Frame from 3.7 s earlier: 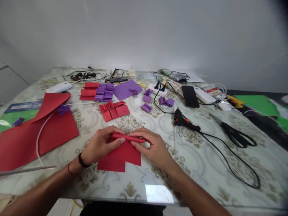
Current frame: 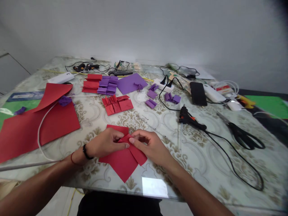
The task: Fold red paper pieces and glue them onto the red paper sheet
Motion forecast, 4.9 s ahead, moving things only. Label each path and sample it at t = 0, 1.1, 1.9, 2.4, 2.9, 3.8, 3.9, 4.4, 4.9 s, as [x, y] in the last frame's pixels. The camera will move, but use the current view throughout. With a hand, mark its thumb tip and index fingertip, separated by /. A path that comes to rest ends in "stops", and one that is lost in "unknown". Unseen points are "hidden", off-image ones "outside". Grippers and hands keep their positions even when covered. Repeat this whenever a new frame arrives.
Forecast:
small red paper piece: [126, 155] [127, 154] [126, 152] [125, 150] [125, 151] [123, 147] [123, 146] [124, 146] [126, 152]
left hand: [130, 145]/[118, 148] [129, 143]/[116, 146] [128, 140]/[120, 146] [128, 140]/[123, 145] [128, 142]/[126, 145] [127, 139]/[129, 140] [127, 138]/[128, 139] [127, 138]/[129, 137] [129, 144]/[122, 148]
right hand: [129, 139]/[129, 141] [131, 138]/[131, 143] [132, 141]/[133, 144] [133, 140]/[133, 142] [133, 139]/[133, 142] [133, 139]/[134, 141] [133, 139]/[134, 141] [136, 134]/[135, 140] [133, 138]/[132, 141]

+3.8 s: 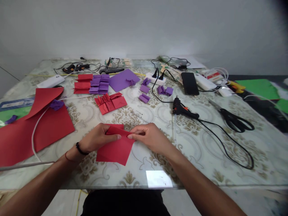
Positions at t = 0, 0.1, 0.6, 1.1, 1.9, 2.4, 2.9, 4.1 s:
small red paper piece: [119, 145] [118, 144] [119, 143] [121, 149] [120, 159] [119, 165] [118, 158] [120, 149]
left hand: [122, 136]/[124, 137] [121, 136]/[123, 136] [121, 135]/[124, 134] [124, 141]/[117, 146] [126, 152]/[109, 149] [125, 155]/[110, 155] [126, 151]/[109, 149] [121, 131]/[107, 140]
right hand: [128, 136]/[128, 137] [128, 135]/[129, 138] [129, 131]/[130, 136] [127, 134]/[126, 138] [123, 142]/[133, 147] [121, 141]/[132, 148] [122, 138]/[124, 143] [128, 136]/[130, 138]

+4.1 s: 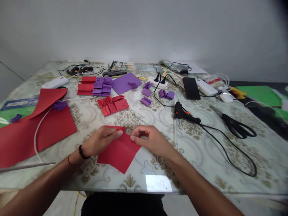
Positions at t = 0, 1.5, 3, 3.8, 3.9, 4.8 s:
small red paper piece: [122, 151] [124, 151] [127, 149] [123, 136] [123, 136] [128, 142]
left hand: [123, 133]/[109, 141] [125, 136]/[124, 140] [118, 137]/[120, 139] [120, 130]/[119, 126] [120, 131]/[120, 126] [129, 146]/[124, 148]
right hand: [130, 138]/[132, 140] [130, 136]/[130, 136] [133, 138]/[132, 140] [139, 131]/[130, 127] [136, 137]/[127, 135] [129, 142]/[132, 138]

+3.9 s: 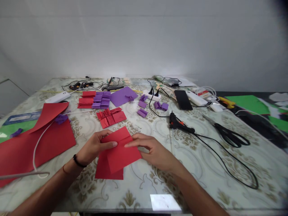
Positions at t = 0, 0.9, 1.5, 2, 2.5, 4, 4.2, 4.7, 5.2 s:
small red paper piece: [121, 149] [126, 155] [123, 152] [123, 155] [123, 158] [126, 162] [127, 159] [125, 152] [123, 151]
left hand: [118, 143]/[118, 138] [127, 159]/[123, 161] [126, 153]/[126, 155] [126, 155]/[127, 157] unknown
right hand: [133, 149]/[124, 147] [127, 154]/[129, 150] [124, 148]/[121, 148] [124, 147]/[124, 149] [124, 147]/[126, 151] [126, 143]/[129, 153] [125, 143]/[130, 154] [124, 147]/[128, 153] [125, 150]/[133, 155]

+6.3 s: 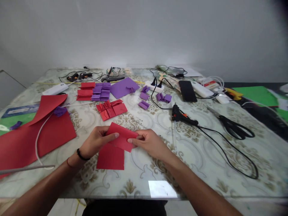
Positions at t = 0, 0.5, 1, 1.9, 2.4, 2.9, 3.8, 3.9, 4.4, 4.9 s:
small red paper piece: [122, 137] [121, 139] [119, 138] [119, 139] [121, 143] [122, 146] [123, 148] stops
left hand: [120, 134]/[120, 138] [121, 137]/[120, 141] [120, 134]/[117, 140] [122, 137]/[109, 146] [124, 141]/[121, 147] [125, 143]/[124, 146] [126, 145]/[125, 148] stops

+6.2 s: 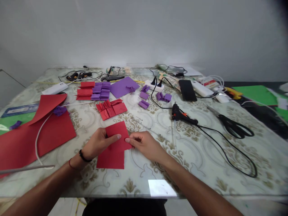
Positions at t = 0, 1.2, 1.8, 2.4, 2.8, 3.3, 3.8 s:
small red paper piece: [118, 137] [119, 137] [120, 141] [123, 149] [122, 155] [111, 135] [123, 141]
left hand: [121, 136]/[109, 146] [123, 137]/[109, 145] [124, 141]/[121, 146] [123, 139]/[121, 143] [124, 140]/[123, 146] [108, 122]/[107, 125] [122, 135]/[122, 136]
right hand: [124, 138]/[135, 147] [127, 137]/[133, 143] [127, 135]/[134, 143] [126, 140]/[132, 144] [125, 143]/[128, 145] [132, 143]/[133, 143] [129, 138]/[129, 139]

